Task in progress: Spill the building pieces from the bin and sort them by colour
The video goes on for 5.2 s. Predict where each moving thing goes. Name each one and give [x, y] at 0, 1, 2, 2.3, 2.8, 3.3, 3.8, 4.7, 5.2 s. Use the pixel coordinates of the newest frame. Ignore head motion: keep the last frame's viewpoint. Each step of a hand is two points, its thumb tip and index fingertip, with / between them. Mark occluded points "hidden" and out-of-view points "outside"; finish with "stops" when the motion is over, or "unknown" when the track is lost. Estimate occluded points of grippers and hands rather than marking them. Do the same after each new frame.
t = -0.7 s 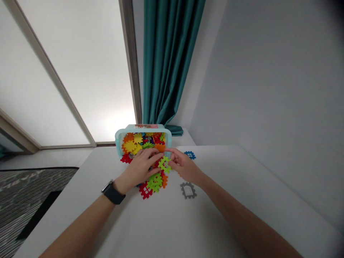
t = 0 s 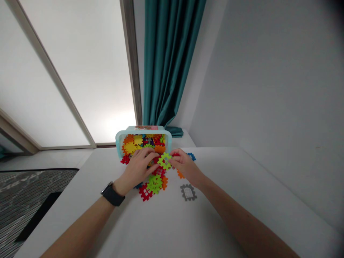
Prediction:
lime green square window piece: [165, 161] [163, 160] [184, 164] [201, 165] [203, 157] stops
left hand: [158, 164]/[158, 158] [159, 167]/[159, 156] [172, 178]/[175, 168] [179, 191]/[180, 180] [176, 190]/[178, 183] stops
right hand: [167, 161]/[169, 157] [168, 169]/[164, 162] [189, 170]/[183, 164] [206, 171]/[200, 167] [207, 161]/[201, 160] [206, 160]/[201, 158] [206, 160]/[201, 158] [207, 160]/[201, 156] [204, 163]/[198, 160]

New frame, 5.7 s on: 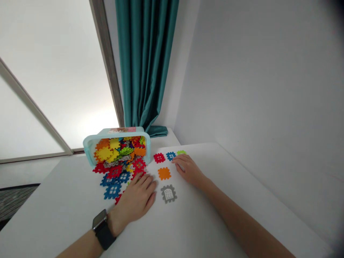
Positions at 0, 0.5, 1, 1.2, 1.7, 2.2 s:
left hand: [155, 193]/[158, 186] [145, 181]/[148, 175] [112, 159]/[115, 155] [114, 161]/[118, 157] [112, 161]/[116, 158] [110, 155]/[114, 153]
right hand: [177, 165]/[170, 165] [162, 172]/[157, 174] [142, 169]/[137, 172] [142, 167]/[137, 170] [143, 171]/[138, 174] [143, 171]/[138, 174]

